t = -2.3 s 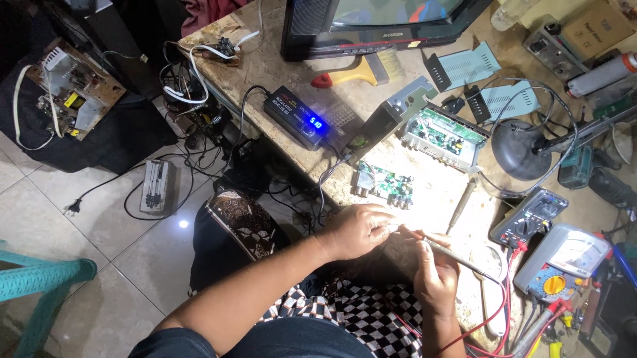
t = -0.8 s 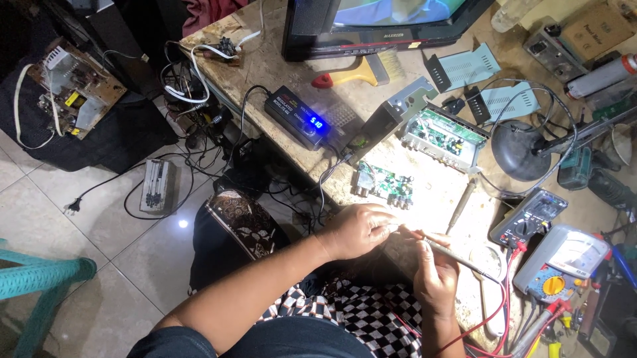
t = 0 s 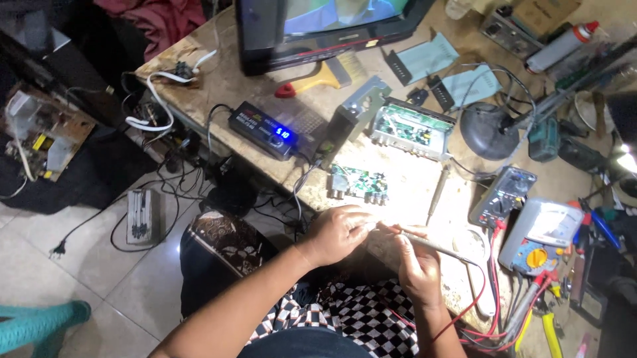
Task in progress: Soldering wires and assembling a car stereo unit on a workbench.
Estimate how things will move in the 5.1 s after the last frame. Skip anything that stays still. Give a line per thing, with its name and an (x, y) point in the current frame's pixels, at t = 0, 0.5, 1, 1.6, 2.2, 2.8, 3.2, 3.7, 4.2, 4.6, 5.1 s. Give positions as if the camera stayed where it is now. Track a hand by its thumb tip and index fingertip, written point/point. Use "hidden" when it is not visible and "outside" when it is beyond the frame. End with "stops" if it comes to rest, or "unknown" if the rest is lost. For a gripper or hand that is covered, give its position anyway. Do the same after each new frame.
right hand: (401, 238)/(390, 230) (399, 240)/(388, 227) (400, 239)/(395, 229) (401, 240)/(397, 228) (401, 238)/(398, 229) (404, 236)/(404, 229) (407, 233)/(398, 227) (403, 236)/(397, 226) (396, 234)/(394, 231) (397, 238)/(394, 235) (401, 236)/(399, 231)

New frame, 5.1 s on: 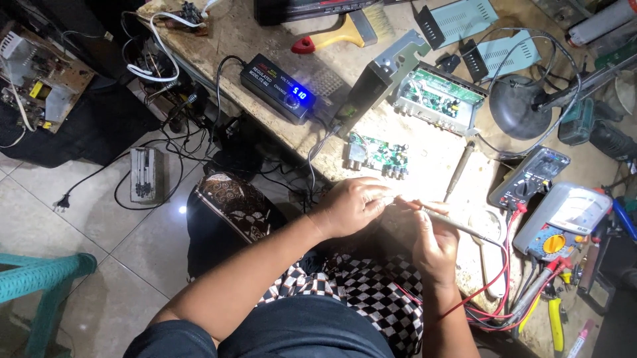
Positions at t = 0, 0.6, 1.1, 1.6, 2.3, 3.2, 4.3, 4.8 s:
left hand: (384, 197)/(389, 197) (387, 197)/(397, 195) (388, 199)/(397, 194) (389, 200)/(396, 193) stops

